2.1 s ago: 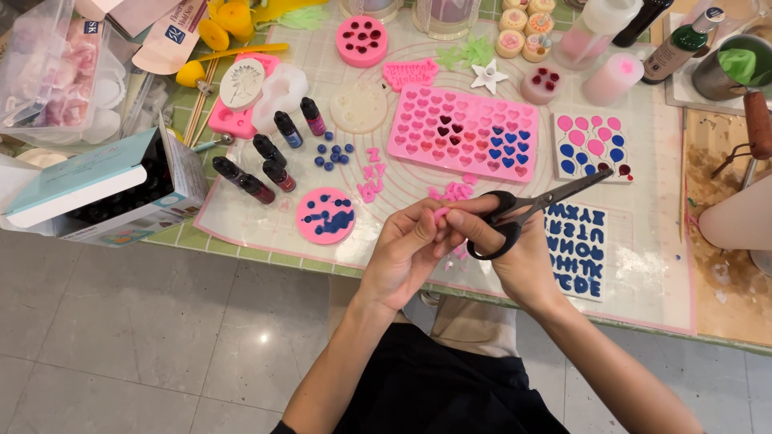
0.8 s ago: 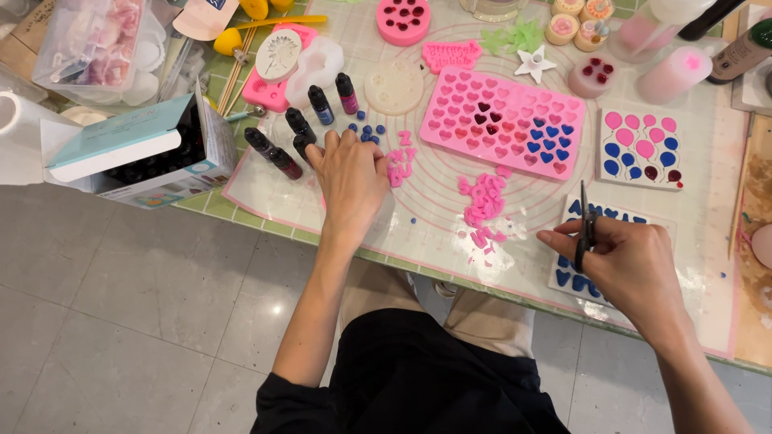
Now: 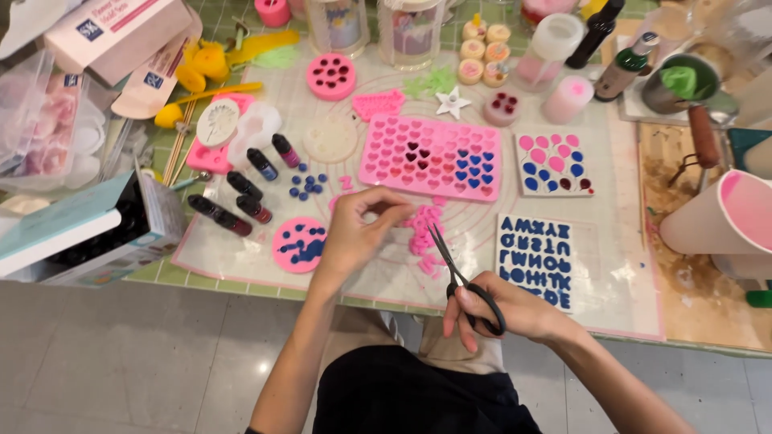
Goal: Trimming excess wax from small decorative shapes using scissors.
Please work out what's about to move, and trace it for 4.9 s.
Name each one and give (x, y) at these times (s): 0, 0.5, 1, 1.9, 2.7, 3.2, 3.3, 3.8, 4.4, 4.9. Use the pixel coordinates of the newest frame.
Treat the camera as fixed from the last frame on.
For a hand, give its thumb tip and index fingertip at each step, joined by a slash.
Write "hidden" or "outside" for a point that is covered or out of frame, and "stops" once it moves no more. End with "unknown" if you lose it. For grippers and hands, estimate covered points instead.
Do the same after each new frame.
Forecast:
black-handled scissors: (456, 274) (497, 241) (493, 250) (494, 220) (446, 253) (445, 249) (446, 249) (453, 255) (455, 261) (460, 250)
small pink wax letter: hidden hidden (401, 215) (442, 236) (437, 221) (441, 222) (441, 222) (437, 223) (433, 225) (416, 220)
left hand: (414, 216)/(413, 212) (388, 228)/(389, 214) (397, 222)/(399, 205) (438, 233)/(437, 222) (424, 229)/(428, 223) (427, 229)/(433, 227) (427, 230)/(432, 227) (424, 230)/(429, 225) (419, 230)/(425, 225) (401, 221)/(405, 215)
right hand: (457, 290)/(453, 333) (478, 274)/(508, 274) (475, 277)/(513, 274) (448, 245)/(445, 248) (442, 286)/(426, 288) (435, 278)/(431, 283) (434, 277)/(432, 283) (440, 282)/(452, 293) (442, 286)/(466, 305) (463, 268)/(484, 308)

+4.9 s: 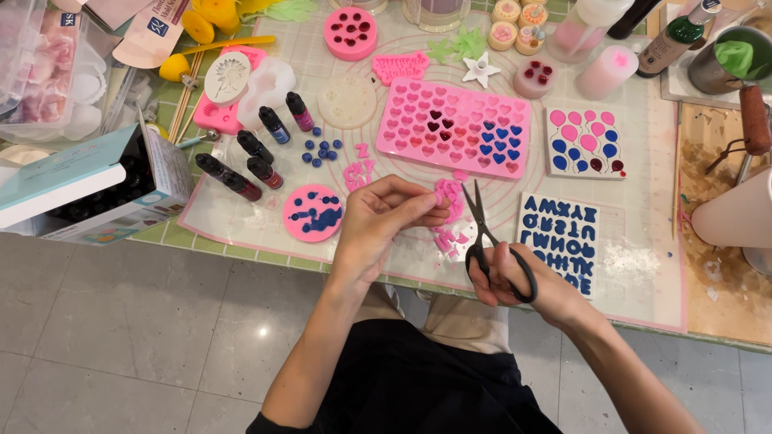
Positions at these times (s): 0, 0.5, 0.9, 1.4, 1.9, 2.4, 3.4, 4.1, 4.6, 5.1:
black-handled scissors: (485, 234) (520, 208) (531, 195) (530, 202) (487, 259) (491, 261) (560, 240) (512, 266) (508, 262) (512, 258)
small pink wax letter: (443, 200) (441, 214) (462, 222) (460, 206) (460, 205) (463, 209) (459, 210) (462, 210) (469, 212) (472, 211)
left hand: (427, 200)/(431, 194) (437, 211)/(449, 191) (463, 228)/(462, 202) (453, 213)/(458, 209) (450, 215)/(455, 212) (452, 220)/(459, 213) (443, 218)/(454, 217) (444, 215)/(454, 211) (453, 217)/(459, 214) (458, 218)/(463, 215)
right hand: (488, 254)/(505, 296) (474, 240)/(464, 235) (476, 223)/(469, 217) (501, 218)/(487, 235) (474, 298)/(492, 306) (472, 296)/(498, 306) (494, 266)/(492, 243) (511, 304)/(522, 302) (499, 304)/(522, 296) (500, 299)/(543, 294)

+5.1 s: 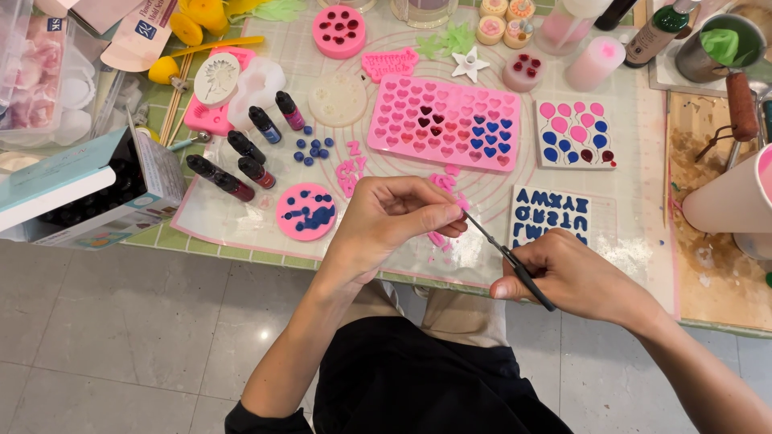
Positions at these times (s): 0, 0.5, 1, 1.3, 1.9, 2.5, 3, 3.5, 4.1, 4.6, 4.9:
black-handled scissors: (504, 252) (504, 251) (503, 251) (506, 254) (504, 251) (498, 250) (549, 226) (537, 241) (566, 210) (563, 203) (554, 190)
left hand: (448, 212)/(454, 209) (447, 208)/(454, 206) (446, 207)/(454, 205) (447, 207)/(455, 205) (443, 207)/(453, 203) (450, 207)/(457, 201) (438, 207)/(449, 204) (449, 218)/(460, 220) (456, 221)/(462, 217) (462, 223)/(464, 215) (465, 215)/(464, 209)
right hand: (494, 292)/(536, 287) (489, 288)/(527, 292) (489, 286)/(536, 292) (487, 290)/(530, 291) (488, 285)/(538, 290) (479, 282)/(517, 288) (492, 250)/(492, 245) (481, 225)/(478, 202) (485, 217)/(478, 202) (485, 222)/(475, 206) (487, 216)/(467, 203)

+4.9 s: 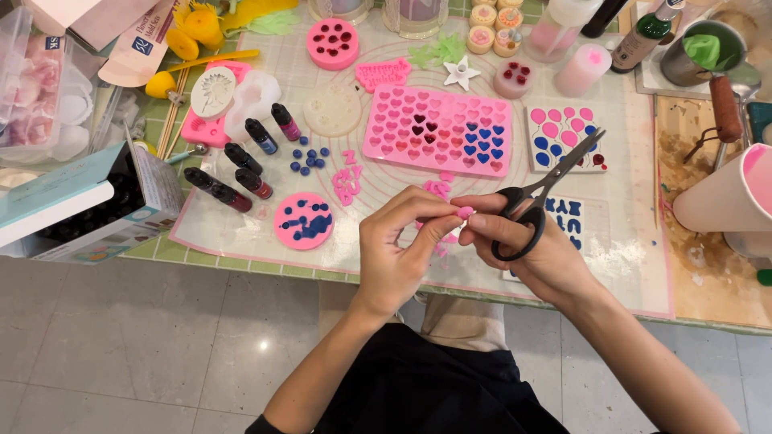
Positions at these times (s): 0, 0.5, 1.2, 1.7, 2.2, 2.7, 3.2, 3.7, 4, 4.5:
black-handled scissors: (543, 192) (531, 195) (536, 198) (544, 192) (540, 187) (466, 254) (468, 257) (472, 257) (473, 263) (530, 248)
small pink wax letter: (464, 212) (462, 221) (455, 208) (462, 219) (468, 238) (443, 196) (445, 199) (445, 201) (442, 201) (458, 217)
left hand: (457, 218)/(456, 212) (452, 219)/(453, 211) (450, 215)/(448, 208) (448, 215)/(458, 201) (458, 238)/(463, 242) (434, 202)/(440, 203) (437, 203)/(442, 205) (437, 206)/(443, 208) (433, 205)/(440, 207) (443, 217)/(449, 225)
right hand: (480, 219)/(460, 206) (473, 223)/(451, 212) (473, 219)/(450, 205) (479, 220)/(475, 225) (477, 236)/(481, 243) (466, 277)/(457, 302) (454, 277)/(472, 304) (456, 279)/(483, 309) (459, 286)/(481, 303) (471, 233)/(468, 203)

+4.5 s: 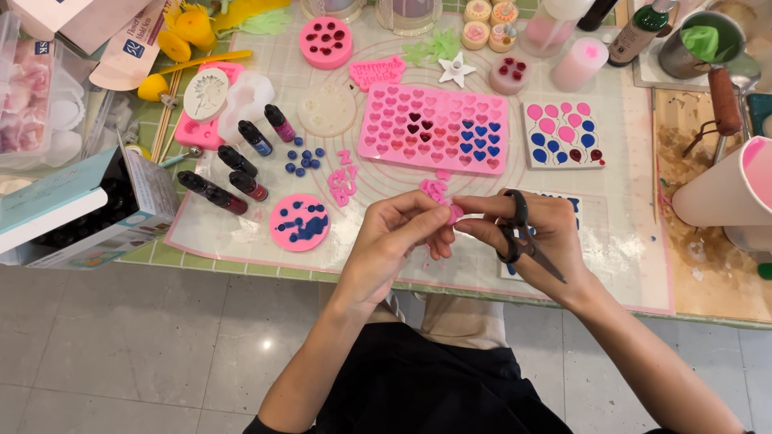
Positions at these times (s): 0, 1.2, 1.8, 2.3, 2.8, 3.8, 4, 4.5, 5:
black-handled scissors: (528, 244) (485, 246) (483, 244) (484, 243) (488, 243) (523, 229) (521, 245) (503, 271) (515, 270)
small pink wax letter: (455, 213) (441, 193) (446, 193) (445, 191) (445, 191) (455, 215) stops
left hand: (439, 214)/(446, 222) (427, 198)/(439, 195) (434, 200)/(444, 196) (434, 199)/(443, 193) (433, 199)/(441, 194) (439, 214)/(451, 214) (441, 217)/(453, 219) stops
right hand: (468, 229)/(465, 199) (477, 276)/(496, 295) (471, 270)/(495, 297) (467, 268)/(496, 294) (470, 269)/(502, 293) (475, 228)/(469, 193) (470, 230)/(465, 202) (468, 224)/(461, 204) (472, 223)/(466, 205)

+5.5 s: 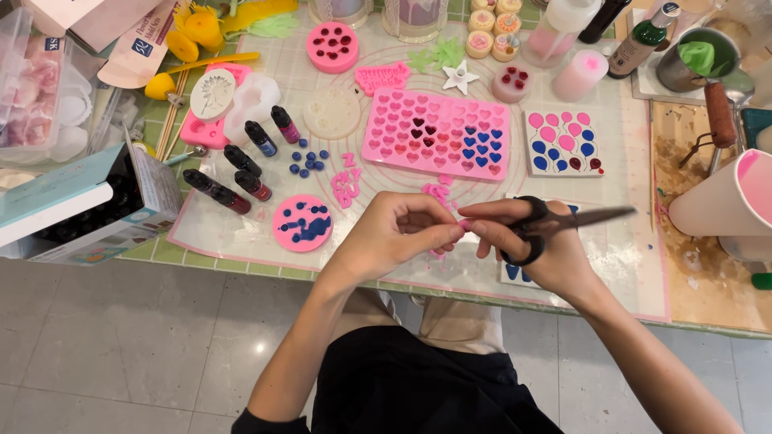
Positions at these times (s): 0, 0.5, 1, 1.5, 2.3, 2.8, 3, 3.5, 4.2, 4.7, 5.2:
black-handled scissors: (560, 223) (568, 215) (559, 232) (532, 195) (519, 214) (551, 202) (557, 211) (551, 226) (551, 235) (548, 243) (538, 248)
small pink wax letter: (464, 224) (469, 213) (466, 223) (454, 207) (442, 223) (460, 207) stops
left hand: (453, 229)/(457, 230) (458, 222)/(463, 212) (458, 220)/(463, 213) (443, 208)/(451, 194) (451, 233)/(444, 200) (443, 222)/(445, 197) (450, 224)/(454, 205) stops
right hand: (477, 227)/(468, 213) (479, 218)/(475, 210) (474, 232)/(468, 225) (468, 205)/(457, 209) (454, 224)/(455, 217) (473, 208)/(468, 215) (473, 209)/(469, 215) (467, 215)/(468, 217) (468, 217)/(469, 217) (468, 221)/(469, 218) (472, 219)/(469, 197)

